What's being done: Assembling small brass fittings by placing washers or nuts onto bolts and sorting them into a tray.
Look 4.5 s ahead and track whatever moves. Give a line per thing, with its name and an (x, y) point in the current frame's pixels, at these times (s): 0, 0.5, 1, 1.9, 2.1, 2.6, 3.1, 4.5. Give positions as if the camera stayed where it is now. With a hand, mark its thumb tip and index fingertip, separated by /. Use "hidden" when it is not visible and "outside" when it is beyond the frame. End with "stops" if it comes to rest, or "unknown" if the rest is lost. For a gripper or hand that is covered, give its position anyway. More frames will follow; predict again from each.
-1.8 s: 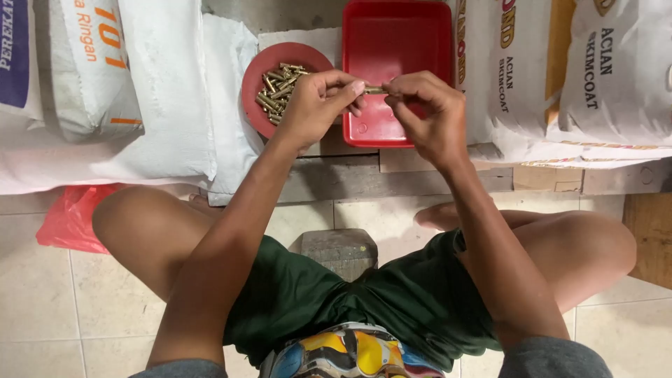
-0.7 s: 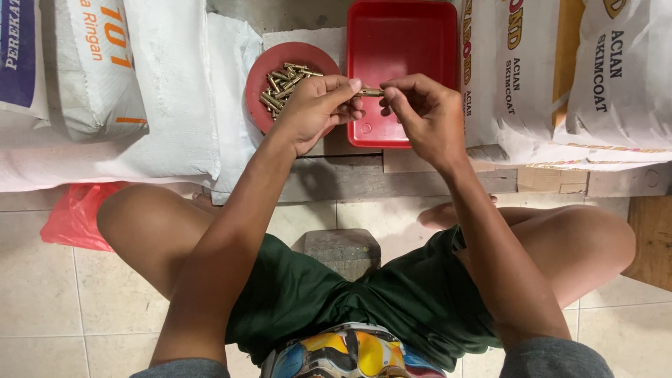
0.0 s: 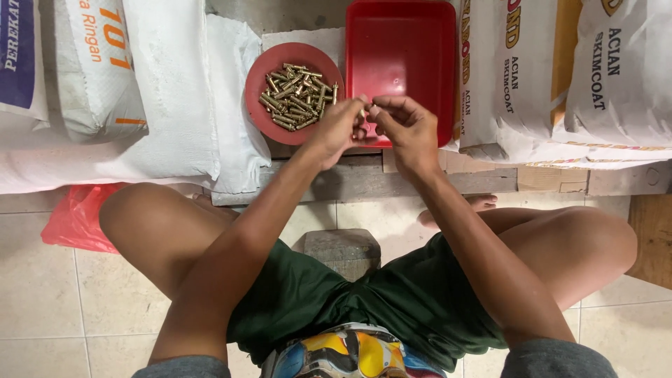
brass anchor bolt: (361, 112) (371, 118) (379, 112) (390, 132) stops
brass anchor bolt: (335, 93) (335, 93) (335, 93) hidden hidden (331, 97) (331, 103) (376, 98)
small brass nut: (375, 87) (378, 68) (380, 51) stops
left hand: (366, 98)/(374, 112) (370, 111)/(374, 120) (363, 112)/(381, 109) (363, 99)/(363, 84) (350, 89)/(350, 77) (295, 105)/(298, 100) (316, 117)/(312, 110) (364, 104)/(376, 94)
right hand: (372, 110)/(375, 98) (391, 102)/(392, 94) (389, 114)/(386, 103) (454, 98)/(454, 88) (446, 94)/(443, 88) (344, 94)/(336, 86) (344, 97)/(336, 99) (397, 95)/(390, 93)

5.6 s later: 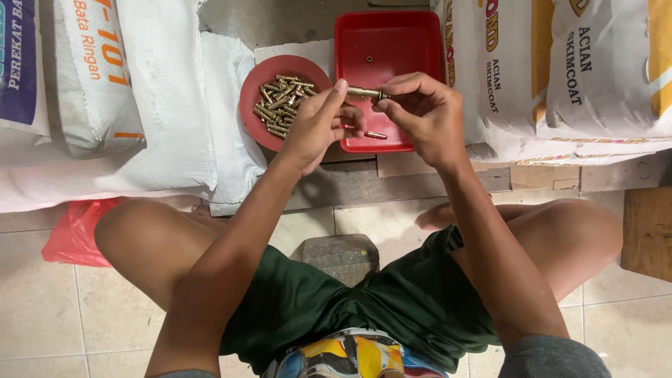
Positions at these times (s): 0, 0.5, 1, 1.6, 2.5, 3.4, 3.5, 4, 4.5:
brass anchor bolt: (363, 92) (362, 94) (363, 92) (364, 90) (357, 92) (349, 98) (349, 100) (360, 99) (352, 104)
small brass nut: (382, 94) (379, 93) (383, 93) (381, 95) (375, 92) (367, 96) (368, 100) stops
left hand: (342, 84)/(361, 100) (355, 97)/(363, 86) (359, 95)/(367, 82) (347, 79)/(365, 77) (354, 92)/(356, 91) (357, 102)/(364, 92) (360, 102)/(365, 90) (360, 99)/(370, 99) (361, 111)/(362, 96)
right hand: (378, 105)/(384, 88) (378, 98)/(373, 89) (394, 86)/(380, 91) (376, 103)/(381, 86) (377, 98)/(375, 90) (373, 102)/(364, 90) (371, 100)/(362, 92) (373, 100)/(366, 95) (369, 105)/(361, 92)

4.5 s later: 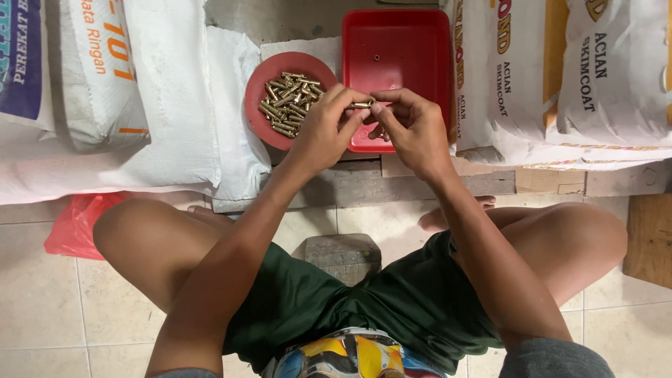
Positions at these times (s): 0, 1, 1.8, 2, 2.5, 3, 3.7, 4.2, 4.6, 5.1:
brass anchor bolt: (360, 105) (345, 104) (353, 103) (350, 104) (341, 106) (343, 108) (354, 107) (351, 102) (352, 105) (360, 114)
left hand: (369, 112)/(370, 98) (357, 109)/(364, 98) (365, 108)/(367, 96) (362, 109)/(364, 97) (351, 107)/(357, 96) (356, 106)/(362, 102) (360, 117)/(367, 97) (361, 112)/(365, 103) (362, 114)/(364, 102) (357, 116)/(363, 129)
right hand: (378, 107)/(369, 94) (367, 107)/(367, 92) (369, 115)/(373, 101) (371, 106)/(367, 104) (356, 113)/(358, 107) (364, 117)/(365, 111) (371, 106)/(370, 110) (366, 110)/(366, 103) (373, 105)/(369, 106) (370, 110)/(365, 98)

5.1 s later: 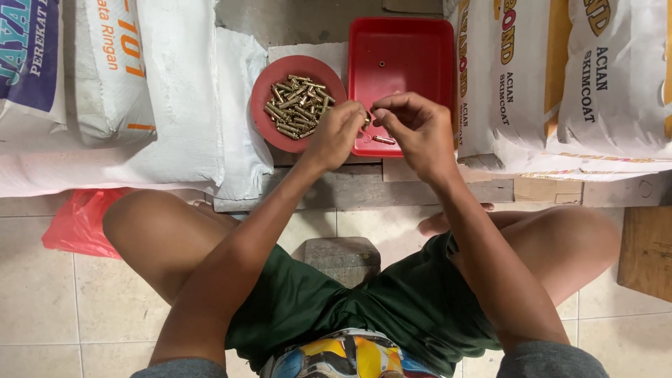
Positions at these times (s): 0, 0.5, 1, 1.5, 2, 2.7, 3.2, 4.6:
brass anchor bolt: (366, 117) (372, 127) (379, 133) (382, 132) (380, 136) (372, 111) (372, 112) (385, 94)
small brass nut: (374, 111) (445, 43) stops
left hand: (364, 118)/(369, 131) (373, 120)/(378, 131) (387, 119)/(390, 143) (381, 115)/(382, 143) (382, 107)/(392, 148) (396, 114)/(396, 117) (395, 115)/(393, 119) (395, 97)/(390, 103)
right hand: (378, 112)/(373, 101) (407, 104)/(418, 84) (381, 140)/(380, 128) (387, 134)/(385, 121) (391, 136)/(381, 127) (405, 119)/(397, 103) (401, 118)/(400, 102) (402, 98)/(398, 95)

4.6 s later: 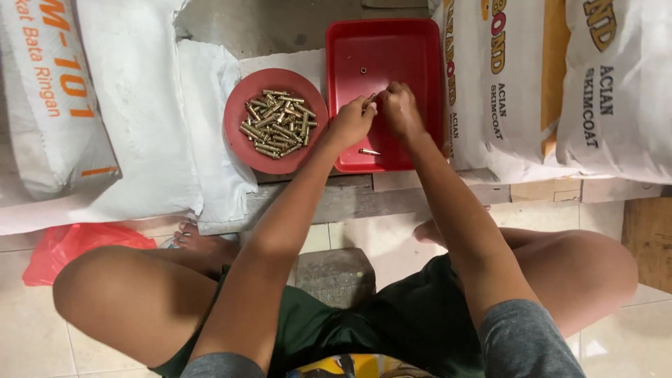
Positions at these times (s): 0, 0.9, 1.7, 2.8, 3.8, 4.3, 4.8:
brass anchor bolt: (369, 102) (367, 154) (359, 119) stops
brass anchor bolt: hidden hidden hidden hidden (367, 121) (344, 165) (350, 158)
left hand: (378, 109)/(373, 114) (355, 160)/(360, 152) (286, 123)/(289, 117) (293, 147)/(287, 147) (357, 118)/(364, 109) (347, 147)/(355, 143) (351, 168)/(351, 152)
right hand: (387, 105)/(382, 102) (383, 157)/(380, 153) (391, 116)/(389, 106) (313, 130)/(308, 128) (382, 134)/(382, 122) (343, 181)/(348, 174) (362, 155)/(360, 158)

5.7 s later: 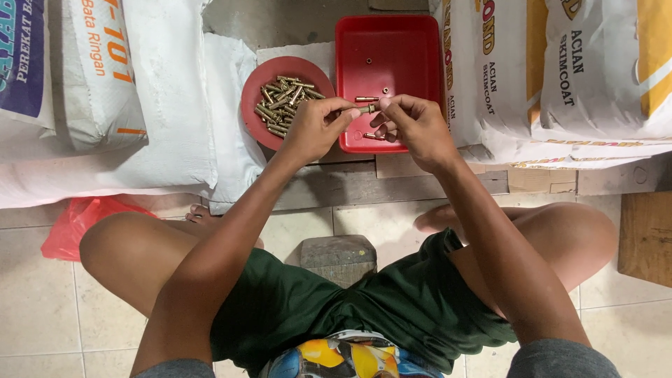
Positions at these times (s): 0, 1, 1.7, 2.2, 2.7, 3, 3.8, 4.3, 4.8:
left hand: (354, 114)/(361, 111) (363, 107)/(366, 100) (361, 107)/(366, 97) (364, 107)/(369, 97) (354, 95)/(359, 97) (357, 96)/(360, 91) (357, 94)/(361, 88) (354, 91)/(359, 85) (358, 97)/(366, 103)
right hand: (379, 104)/(372, 107) (379, 109)/(377, 98) (375, 108)/(375, 94) (377, 101)/(371, 103) (371, 114)/(373, 94) (377, 108)/(375, 87) (384, 94)/(380, 106) (376, 100)/(378, 86) (379, 108)/(377, 90)

